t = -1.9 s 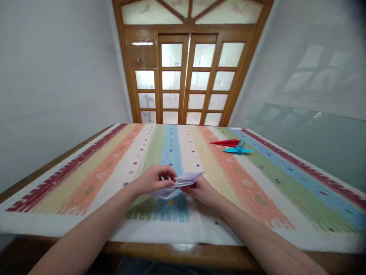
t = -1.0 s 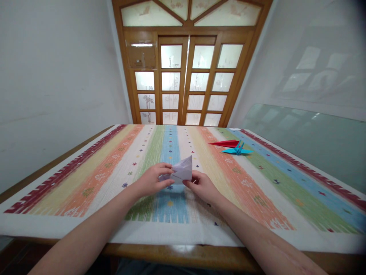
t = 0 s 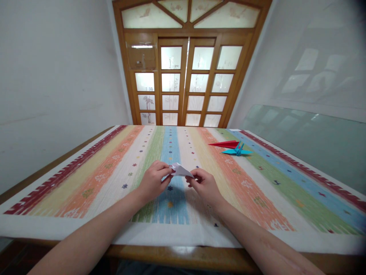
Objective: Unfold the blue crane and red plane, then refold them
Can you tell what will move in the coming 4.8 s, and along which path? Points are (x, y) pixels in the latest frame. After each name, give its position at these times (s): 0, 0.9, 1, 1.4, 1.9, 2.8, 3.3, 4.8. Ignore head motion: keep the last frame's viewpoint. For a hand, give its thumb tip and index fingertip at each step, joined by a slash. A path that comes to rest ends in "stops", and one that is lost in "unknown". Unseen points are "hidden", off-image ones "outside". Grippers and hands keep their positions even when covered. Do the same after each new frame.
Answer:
white folded origami paper: (181, 170) (180, 170) (181, 173) (180, 173) (189, 169) (182, 179) (182, 176) (181, 183)
left hand: (172, 175)/(174, 174) (174, 184)/(178, 185) (173, 185)/(179, 188) (177, 192)/(186, 187) (176, 188)/(178, 187) (178, 175)/(177, 180) (176, 177)/(176, 176) (171, 168)/(170, 176)
right hand: (187, 177)/(187, 179) (194, 168)/(189, 171) (194, 167)/(186, 170) (191, 169)/(183, 170) (197, 165)/(194, 165) (185, 175)/(182, 174) (187, 175)/(188, 175) (182, 187)/(182, 188)

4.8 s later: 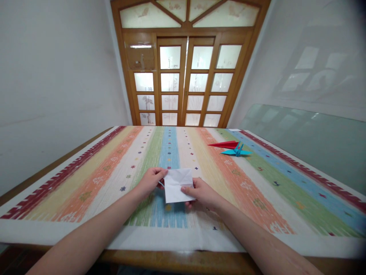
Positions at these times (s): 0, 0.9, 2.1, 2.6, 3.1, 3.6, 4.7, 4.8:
white folded origami paper: (179, 185) (181, 178) (180, 175) (180, 174) (178, 175) (174, 180) stops
left hand: (170, 170)/(168, 178) (176, 182)/(169, 190) (171, 177)/(164, 184) (168, 171)/(162, 181) (162, 165)/(159, 172) (168, 171)/(168, 168) (168, 170)/(167, 174) (168, 170)/(166, 174)
right hand: (180, 189)/(180, 190) (187, 174)/(185, 181) (180, 190)/(179, 182) (180, 190)/(182, 188) (180, 189)/(183, 185) (179, 194)/(178, 190) (187, 177)/(187, 167) (186, 177)/(186, 167)

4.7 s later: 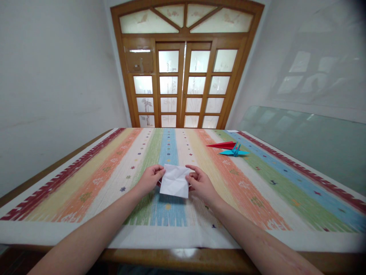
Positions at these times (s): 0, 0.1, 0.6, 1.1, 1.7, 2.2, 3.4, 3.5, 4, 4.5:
left hand: (167, 170)/(166, 174) (167, 170)/(166, 174) (173, 178)/(174, 178) (173, 177)/(173, 179) (170, 171)/(171, 177) (168, 169)/(171, 175) (171, 179)/(172, 169) (172, 179)/(172, 171) (170, 174)/(169, 171) (168, 175)/(167, 165)
right hand: (186, 176)/(186, 167) (185, 177)/(185, 168) (183, 180)/(182, 170) (183, 181)/(186, 176) (181, 184)/(187, 177) (181, 181)/(182, 180) (183, 185)/(181, 175) (183, 183)/(181, 174) (185, 179)/(183, 172) (185, 179)/(185, 165)

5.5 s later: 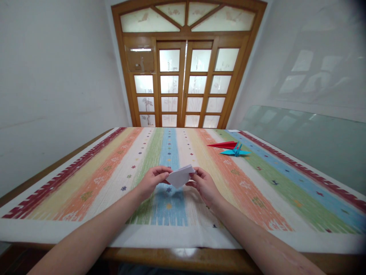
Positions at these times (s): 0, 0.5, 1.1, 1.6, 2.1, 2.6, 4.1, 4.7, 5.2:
white folded origami paper: (180, 176) (178, 176) (180, 176) (178, 184) (177, 180) (167, 184) (175, 189) stops
left hand: (170, 174)/(172, 173) (170, 173)/(168, 167) (171, 175)/(169, 171) (171, 176)/(172, 173) (170, 172)/(169, 169) (177, 180)/(177, 179) (173, 183)/(179, 168) (177, 183)/(175, 172) (173, 184)/(171, 179)
right hand: (190, 172)/(188, 173) (188, 174)/(188, 172) (184, 178)/(182, 176) (183, 182)/(183, 166) (190, 169)/(183, 167) (179, 191)/(174, 175) (183, 176)/(182, 179) (184, 176)/(186, 180) (187, 173)/(186, 172)

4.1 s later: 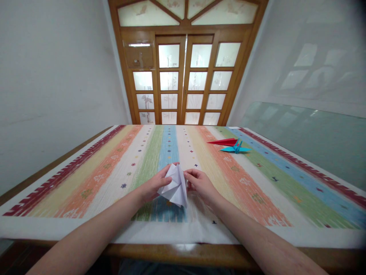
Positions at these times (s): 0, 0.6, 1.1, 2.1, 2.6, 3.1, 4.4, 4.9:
white folded origami paper: (175, 186) (177, 188) (177, 187) (180, 180) (181, 177) (175, 176) (177, 183) (178, 184)
left hand: (173, 180)/(179, 165) (177, 180)/(175, 169) (173, 181)/(171, 176) (173, 175)/(171, 161) (171, 180)/(176, 166) (167, 165)/(168, 170) (172, 172)/(175, 166) (173, 174)/(177, 168)
right hand: (183, 173)/(182, 176) (184, 173)/(186, 177) (187, 170)/(186, 169) (186, 175)/(185, 164) (191, 168)/(189, 166) (193, 181)/(186, 165) (186, 174)/(182, 164) (185, 174)/(185, 176)

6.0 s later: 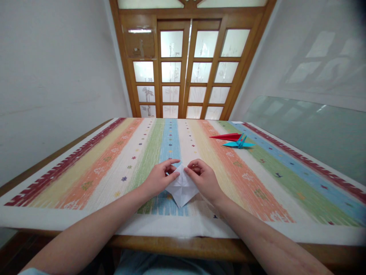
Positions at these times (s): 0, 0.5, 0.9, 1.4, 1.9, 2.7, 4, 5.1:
white folded origami paper: (182, 186) (176, 186) (173, 178) (180, 176) (184, 176) (180, 170) (176, 173) (175, 178)
left hand: (180, 173)/(181, 162) (175, 166)/(172, 170) (170, 161)/(168, 163) (169, 161)/(166, 166) (170, 161)/(167, 165) (173, 169)/(176, 168) (176, 166)/(180, 165) (179, 170)/(179, 174)
right hand: (185, 169)/(187, 169) (181, 175)/(180, 170) (184, 171)/(181, 167) (183, 172)/(180, 170) (186, 169)/(182, 169) (185, 177)/(178, 175) (184, 171)/(188, 175) (183, 172)/(190, 174)

